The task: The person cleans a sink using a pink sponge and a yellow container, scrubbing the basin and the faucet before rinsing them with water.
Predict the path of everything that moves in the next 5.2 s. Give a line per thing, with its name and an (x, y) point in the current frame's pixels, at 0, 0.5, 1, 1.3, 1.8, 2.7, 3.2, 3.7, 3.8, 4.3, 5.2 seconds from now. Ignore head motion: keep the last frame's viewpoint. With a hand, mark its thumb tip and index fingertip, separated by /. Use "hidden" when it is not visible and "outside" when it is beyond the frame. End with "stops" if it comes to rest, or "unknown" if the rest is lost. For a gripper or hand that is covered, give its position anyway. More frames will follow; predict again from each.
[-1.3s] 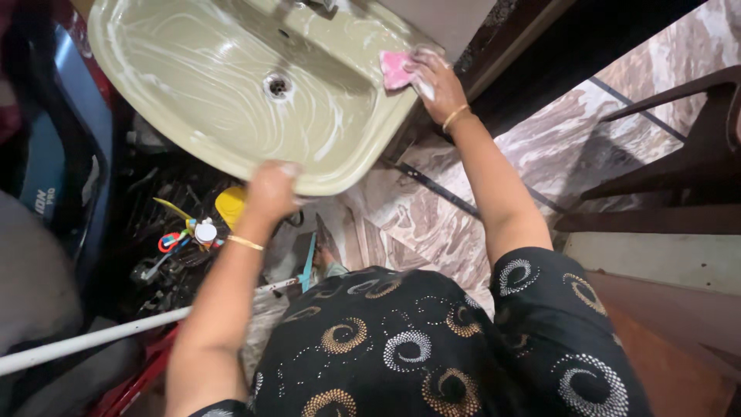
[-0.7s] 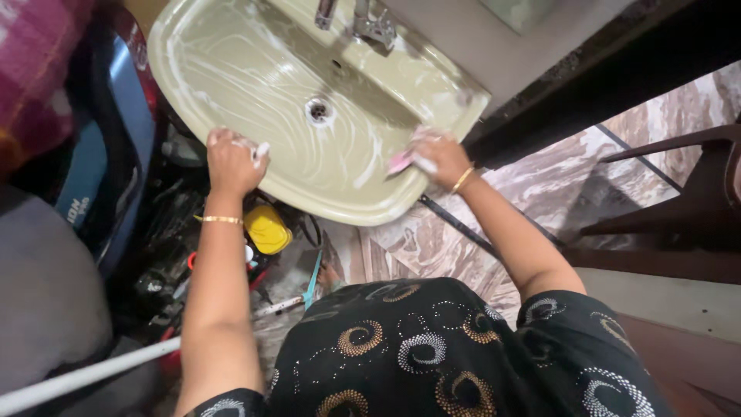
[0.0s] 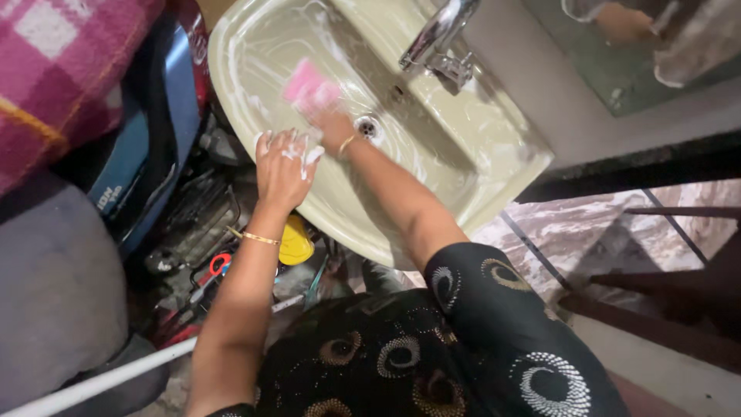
pink sponge: (309, 88) (329, 181) (358, 114) (364, 119) (375, 126) (370, 195) (374, 165) (378, 136) (383, 145) (362, 141) (386, 112)
left hand: (318, 153)/(306, 135) (313, 145)/(297, 126) (317, 141)/(281, 111) (314, 142)/(269, 102) (317, 145)/(275, 105) (326, 140)/(297, 124) (335, 146)/(298, 125) (335, 146)/(303, 135) (336, 146)/(306, 136) (338, 149)/(310, 142) (346, 155)/(320, 142)
right hand: (316, 140)/(303, 112) (339, 199)/(325, 174) (347, 138)/(351, 104) (273, 143)/(266, 112) (352, 148)/(356, 133) (381, 196)/(368, 185) (391, 120)/(376, 104) (387, 140)/(382, 123) (390, 150)/(388, 135) (373, 135)/(367, 127) (374, 106)/(374, 102)

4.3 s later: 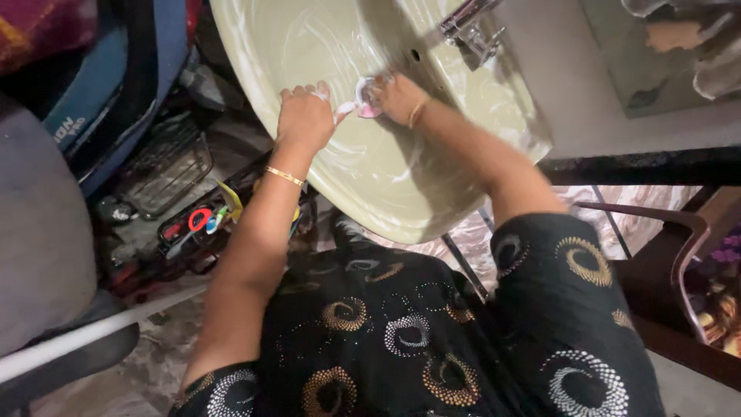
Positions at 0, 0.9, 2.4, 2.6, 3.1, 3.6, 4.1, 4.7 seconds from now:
pink sponge: (368, 104) (399, 78) (381, 71) (374, 73) (340, 58) outside outside outside
left hand: (351, 109)/(321, 95) (358, 117)/(331, 97) (385, 65)/(374, 47) (384, 59)/(374, 49) (360, 54)/(344, 47) (401, 0)/outside outside outside
right hand: (380, 100)/(376, 90) (389, 69)/(389, 65) (413, 97)/(423, 51) (408, 114)/(411, 54) (409, 115)/(413, 59) (408, 111)/(406, 68) (411, 105)/(405, 69) (405, 102)/(401, 75)

